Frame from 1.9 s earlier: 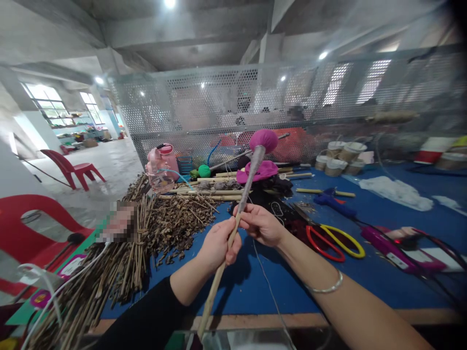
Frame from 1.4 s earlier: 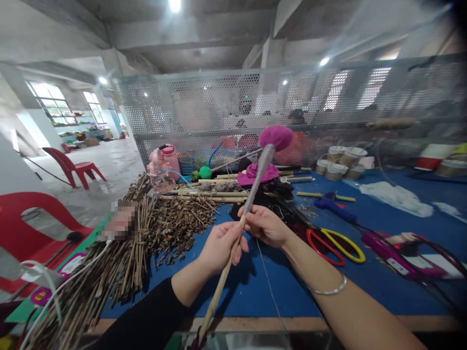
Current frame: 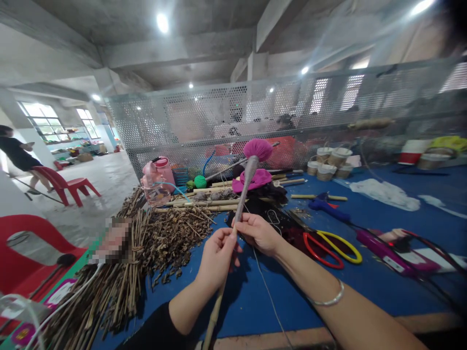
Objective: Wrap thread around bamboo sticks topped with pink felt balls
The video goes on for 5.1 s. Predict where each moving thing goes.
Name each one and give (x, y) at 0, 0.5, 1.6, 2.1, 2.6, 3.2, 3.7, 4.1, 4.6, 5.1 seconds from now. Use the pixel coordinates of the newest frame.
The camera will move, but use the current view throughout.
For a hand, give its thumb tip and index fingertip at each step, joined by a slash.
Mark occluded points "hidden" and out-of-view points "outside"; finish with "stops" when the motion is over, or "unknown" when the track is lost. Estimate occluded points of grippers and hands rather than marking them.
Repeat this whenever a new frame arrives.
bamboo stick with pink felt ball: (234, 231) (236, 240) (231, 236) (229, 234) (224, 231) (229, 229) (230, 232) stops
blue hot glue gun: (325, 206) (325, 206) (325, 206) (325, 206) (325, 206) (322, 203) (329, 194) (294, 218) (278, 225) (275, 226)
thin pale thread: (266, 287) (268, 300) (272, 308) (270, 303) (273, 298) (264, 294) (267, 298) stops
left hand: (239, 234)/(238, 238) (239, 232)/(243, 239) (238, 233)/(234, 234) (235, 231)/(236, 235) (229, 228)/(229, 224) (233, 230)/(234, 230) (235, 231)/(236, 233) (235, 232)/(238, 233) (236, 233)/(239, 234) (237, 234)/(239, 237)
right hand: (234, 225)/(234, 228) (236, 225)/(235, 227) (234, 223)/(229, 225) (231, 226)/(233, 229) (238, 239)/(237, 239) (324, 210)/(332, 205) (318, 194)/(325, 200) (295, 224)/(291, 228) (281, 235)/(276, 237) (278, 237)/(270, 231)

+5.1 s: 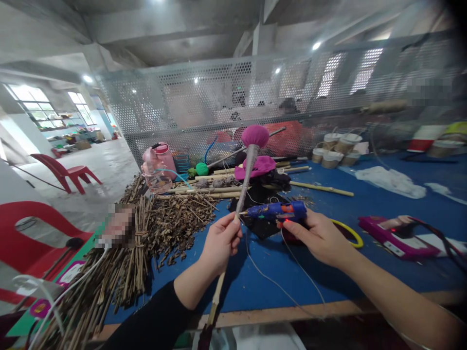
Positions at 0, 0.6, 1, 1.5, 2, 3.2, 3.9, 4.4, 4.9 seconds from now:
blue hot glue gun: (281, 211) (284, 210) (334, 170) (323, 184) (330, 192) stops
thin pale thread: (270, 280) (270, 283) (269, 278) (271, 275) (267, 277) (283, 270) stops
left hand: (242, 218)/(243, 222) (242, 219)/(244, 222) (242, 218)/(244, 219) (243, 218)/(243, 222) (236, 213)/(238, 212) (239, 216)/(243, 217) (240, 217)/(244, 219) (241, 217)/(244, 222) (240, 216)/(240, 220)
right hand: (284, 221)/(275, 216) (286, 221)/(279, 214) (332, 185)/(329, 175) (325, 190)/(327, 179) (239, 228)/(238, 224) (243, 208)/(247, 217) (245, 207)/(252, 211) stops

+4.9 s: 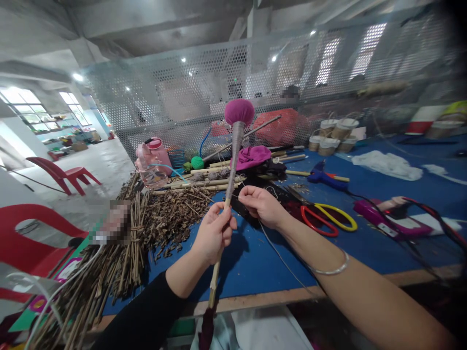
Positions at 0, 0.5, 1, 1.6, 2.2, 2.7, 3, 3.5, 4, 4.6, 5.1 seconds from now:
thin pale thread: (277, 255) (276, 252) (275, 254) (272, 256) (270, 256) (269, 254) (267, 251) (271, 250) (266, 249) stops
left hand: (231, 205)/(232, 209) (232, 208)/(236, 209) (232, 207)/(237, 208) (229, 206)/(238, 209) (229, 206)/(239, 211) (233, 206)/(240, 210) (238, 211)/(234, 211) (237, 208)/(242, 213) (229, 205)/(232, 210) (231, 207)/(229, 212) (235, 208)/(240, 210)
right hand: (237, 197)/(243, 200) (238, 198)/(244, 201) (239, 198)/(245, 201) (238, 198)/(245, 201) (238, 199)/(244, 202) (239, 199)/(245, 201) (239, 198)/(242, 199) (239, 199)/(234, 186) (244, 190)/(244, 197) (235, 195)/(238, 200) (235, 195)/(241, 204)

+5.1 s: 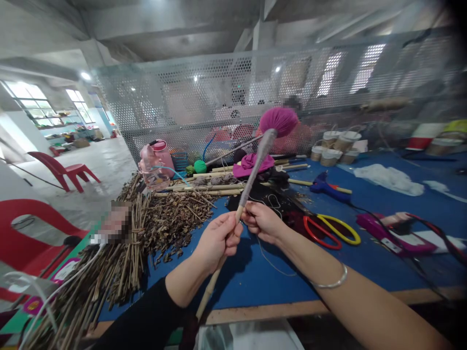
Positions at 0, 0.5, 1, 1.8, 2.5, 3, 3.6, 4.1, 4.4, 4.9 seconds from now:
bamboo stick with pink felt ball: (238, 217) (228, 214) (231, 216) (231, 212) (234, 214) (238, 215) (233, 218) (236, 215) (237, 216) (241, 217)
thin pale thread: (266, 259) (264, 256) (265, 255) (264, 249) (270, 248) (268, 249) (270, 253) (270, 246) stops
left hand: (240, 216)/(245, 218) (234, 210)/(238, 212) (238, 212)/(234, 219) (236, 212)/(230, 219) (242, 215)/(235, 222) (238, 216)/(244, 222) (242, 220)/(240, 217) (240, 217)/(241, 217) (240, 217)/(243, 218) (238, 219)/(249, 223)
right hand: (239, 202)/(245, 212) (239, 200)/(241, 209) (239, 200)/(240, 209) (236, 207)/(239, 213) (248, 208)/(248, 214) (243, 207)/(243, 208) (239, 208)/(243, 208) (242, 207)/(243, 209) (242, 207)/(241, 206) (245, 210)/(237, 195)

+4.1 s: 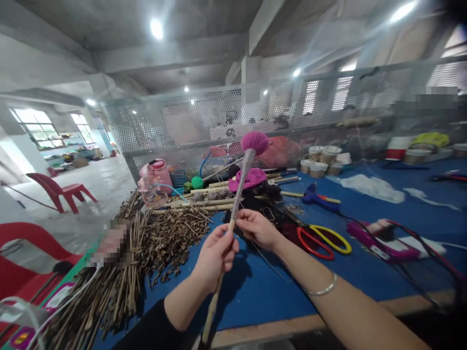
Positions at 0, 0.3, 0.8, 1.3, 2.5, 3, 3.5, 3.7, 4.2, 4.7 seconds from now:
bamboo stick with pink felt ball: (231, 228) (231, 230) (235, 230) (225, 232) (237, 251) (234, 248) (223, 250) (222, 249) (228, 242) (222, 239)
thin pale thread: (263, 259) (264, 260) (261, 260) (255, 263) (258, 269) (258, 269) (253, 266) (250, 266) (257, 261) (251, 255)
left hand: (233, 230)/(235, 231) (233, 230)/(237, 231) (232, 232)/(243, 236) (227, 227)/(233, 231) (237, 231)/(238, 238) (234, 232)/(238, 234) (232, 237)/(223, 246) (229, 234)/(224, 246) (236, 232)/(232, 242) (230, 224)/(230, 237)
right hand: (235, 221)/(237, 222) (235, 220)/(235, 220) (238, 224)/(231, 210) (231, 222)/(230, 227) (230, 225)/(230, 232) (231, 223)/(236, 232) (224, 230)/(232, 233) (223, 230)/(231, 233) (224, 224)/(231, 228) (224, 220)/(225, 228)

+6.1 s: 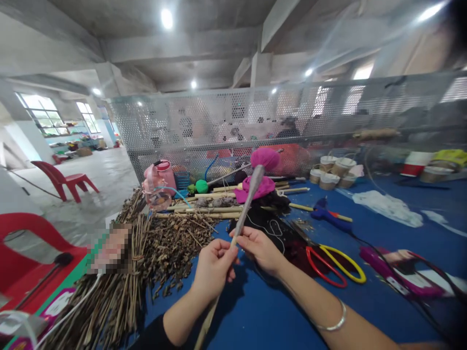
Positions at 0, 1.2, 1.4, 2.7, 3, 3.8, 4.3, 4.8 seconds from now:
left hand: (237, 244)/(233, 251) (244, 254)/(237, 252) (240, 246)/(239, 254) unknown
right hand: (236, 236)/(231, 237) (234, 239)/(234, 240) (237, 237)/(233, 239) (237, 235)/(239, 240) (234, 239)/(238, 242) stops

